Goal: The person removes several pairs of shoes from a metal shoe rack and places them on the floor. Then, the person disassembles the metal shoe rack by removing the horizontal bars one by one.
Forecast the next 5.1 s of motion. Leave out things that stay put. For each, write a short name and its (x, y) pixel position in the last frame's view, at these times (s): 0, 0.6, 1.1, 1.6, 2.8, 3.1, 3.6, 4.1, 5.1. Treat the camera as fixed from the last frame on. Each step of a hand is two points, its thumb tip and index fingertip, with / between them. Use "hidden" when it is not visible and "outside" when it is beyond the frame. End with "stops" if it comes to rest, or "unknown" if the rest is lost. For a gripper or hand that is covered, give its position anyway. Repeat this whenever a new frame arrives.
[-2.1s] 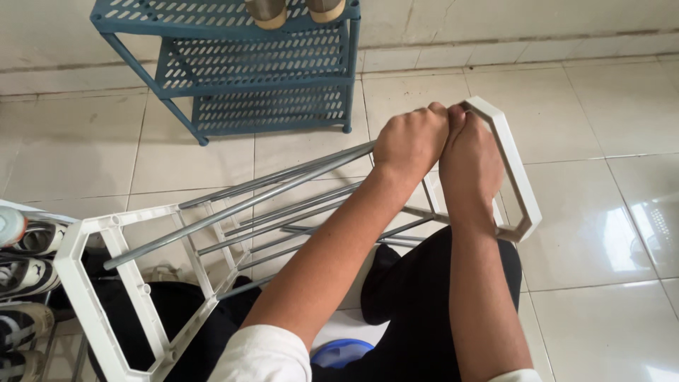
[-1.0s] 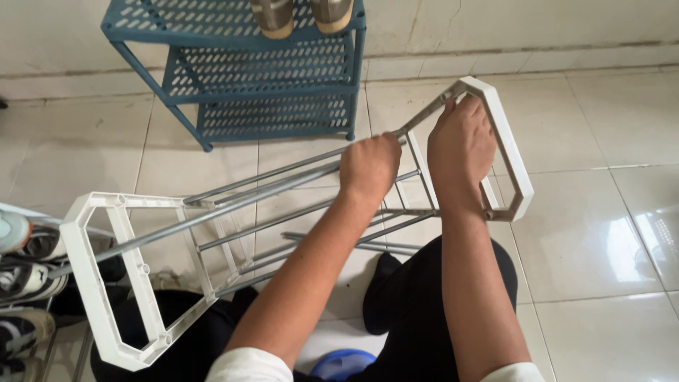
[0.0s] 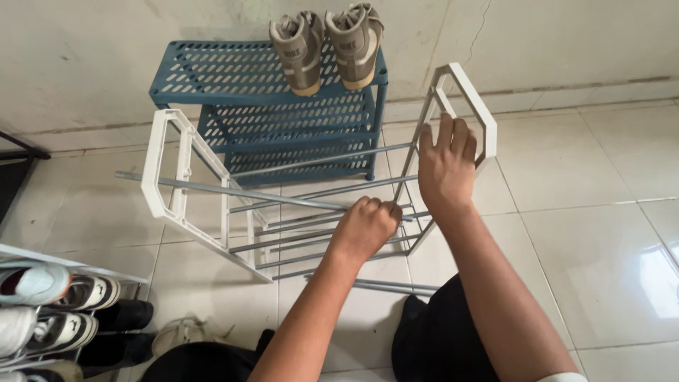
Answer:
white shoe rack with metal bars: (324, 196) (296, 174) stops
gray metal rod: (265, 197) (291, 211) (335, 211) (365, 250) (380, 228) (381, 236) (384, 255) (371, 264) (335, 272)
left hand: (381, 215)/(385, 218) (376, 213)/(377, 208) (371, 213)/(381, 197) (379, 250)/(385, 241) (313, 228)/(300, 201) (305, 216)/(298, 191) (305, 268)/(306, 242) (298, 288)/(291, 265) (285, 249)/(279, 237)
right hand: (431, 153)/(430, 127) (435, 227)/(429, 221) (481, 207)/(480, 196) (426, 247)/(422, 239) (410, 232)/(412, 229) (406, 242)/(409, 237) (404, 258)/(405, 258) (408, 272)/(405, 268) (330, 224)/(330, 215)

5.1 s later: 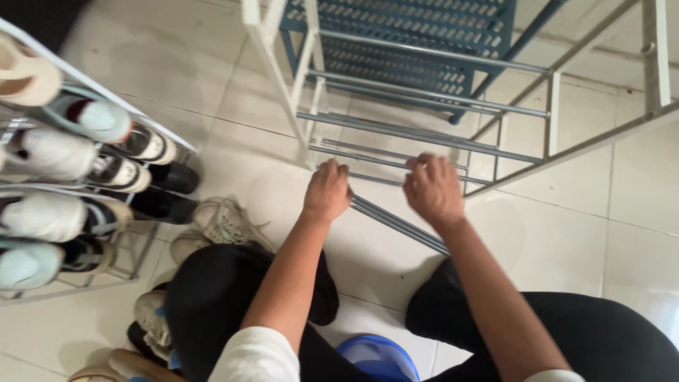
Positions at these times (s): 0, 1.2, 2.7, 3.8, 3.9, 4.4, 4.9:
white shoe rack with metal bars: (424, 106) (452, 120) (442, 124) (441, 137) (441, 136) (446, 152) (453, 154)
gray metal rod: (419, 137) (451, 160) (444, 166) (441, 181) (442, 181) (444, 194) (446, 196)
left hand: (345, 186)/(343, 171) (329, 140)/(324, 121) (314, 166)/(297, 147) (317, 165)/(304, 145) (319, 183)/(306, 143) (318, 160)/(310, 137) (322, 152)/(311, 138)
right hand: (409, 177)/(412, 166) (387, 162)/(377, 139) (323, 163)/(338, 162) (323, 166)/(330, 160) (324, 166)/(332, 162) (337, 160)/(334, 158) (328, 158)/(337, 156)

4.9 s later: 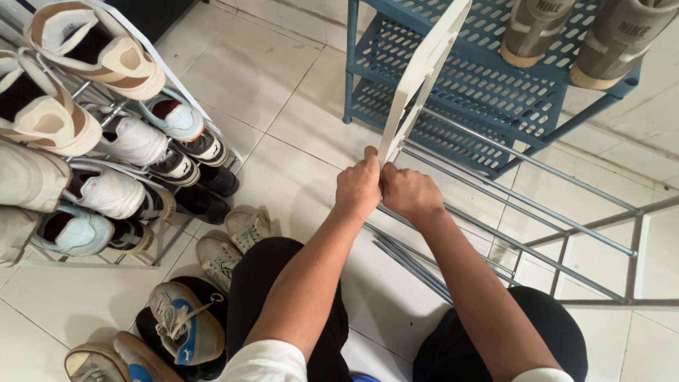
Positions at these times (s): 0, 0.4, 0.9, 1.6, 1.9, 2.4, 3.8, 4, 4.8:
white shoe rack with metal bars: (504, 202) (507, 200) (503, 204) (508, 177) (507, 178) (508, 178) (482, 159) (487, 158) (475, 146)
gray metal rod: (501, 238) (499, 236) (495, 246) (501, 218) (503, 217) (504, 216) (448, 187) (456, 188) (451, 185)
left hand: (376, 174)/(370, 160) (373, 178)/(374, 158) (375, 173)/(372, 160) (382, 180)/(375, 162) (379, 180)/(375, 164) (381, 183)/(375, 165) (368, 191)/(342, 171) (426, 219)/(408, 200) (477, 205)/(482, 193)
right hand: (383, 181)/(391, 181) (385, 177)/(393, 177) (387, 179)/(393, 179) (378, 190)/(394, 187) (380, 187)/(395, 186) (385, 184)/(398, 190) (521, 227)/(537, 214) (564, 225)/(572, 232) (573, 225)/(578, 230)

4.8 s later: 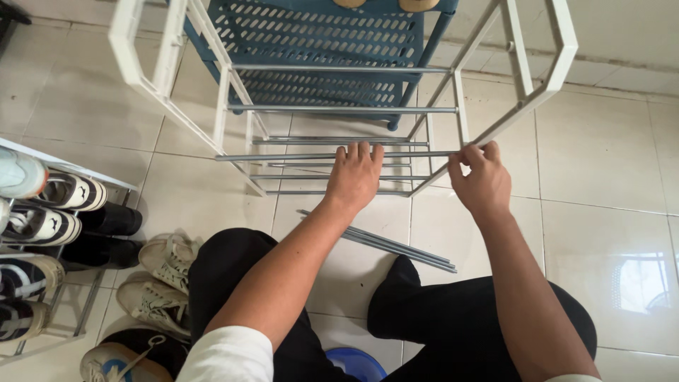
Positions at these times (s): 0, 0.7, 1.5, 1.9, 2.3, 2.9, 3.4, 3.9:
white shoe rack with metal bars: (342, 111) (315, 110) (307, 111) (308, 111) (308, 118) stops
gray metal rod: (339, 156) (310, 152) (294, 163) (295, 162) (289, 182) (307, 217) (421, 192) (376, 239)
left hand: (369, 168)/(371, 154) (420, 170)/(420, 156) (418, 159)/(410, 163) (418, 164)/(393, 163) (391, 170)/(384, 148) (372, 205)/(379, 172) (341, 196)/(329, 192) (355, 230)/(352, 217)
right hand: (454, 158)/(460, 160) (434, 151)/(447, 144) (426, 155)/(439, 150) (423, 154)/(439, 146) (424, 149)/(454, 140) (427, 199)/(409, 189) (493, 202)/(503, 184) (409, 253)/(414, 253)

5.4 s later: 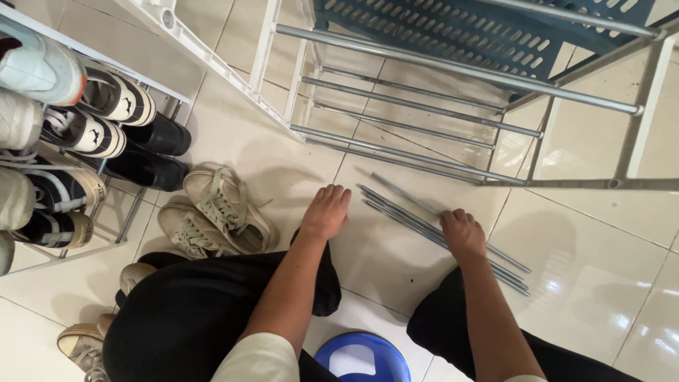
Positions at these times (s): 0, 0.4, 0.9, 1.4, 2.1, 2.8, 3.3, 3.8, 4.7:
white shoe rack with metal bars: (435, 95) (435, 95) (435, 95) (459, 100) (424, 135) (423, 175) (416, 183) (419, 179) (418, 187)
gray metal rod: (450, 223) (444, 227) (427, 240) hidden hidden hidden hidden hidden hidden
left hand: (342, 215)/(344, 195) (354, 213)/(360, 197) (352, 197)/(364, 181) (328, 134)/(328, 108) (275, 117)/(256, 76) (260, 105)/(245, 110) (249, 101)/(245, 106) (257, 102)/(252, 105) (247, 105)/(251, 107)
right hand: (442, 223)/(446, 217) (439, 224)/(443, 215) (418, 165)/(416, 153) (486, 109)/(504, 67) (441, 106)/(417, 83) (386, 147)/(373, 123) (280, 144)/(291, 128) (282, 126)/(299, 139) (258, 143)/(273, 143)

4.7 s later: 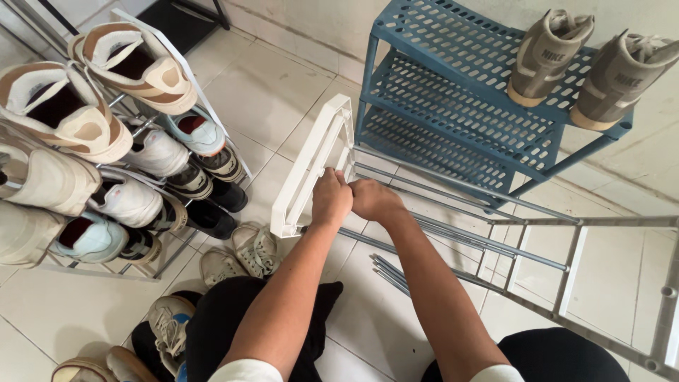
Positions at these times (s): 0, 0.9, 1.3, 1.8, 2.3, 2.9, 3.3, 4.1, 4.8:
white shoe rack with metal bars: (451, 225) (454, 225) (456, 222) (457, 229) (457, 229) (461, 226) (456, 230) (457, 230) (459, 236)
right hand: (345, 194)/(349, 198) (339, 195)/(345, 195) (346, 194)/(350, 190) (349, 191)/(352, 185) (348, 189)/(355, 190) (359, 193)/(359, 189) (351, 194)/(354, 189) (346, 194)/(348, 193) (342, 194)/(346, 192)

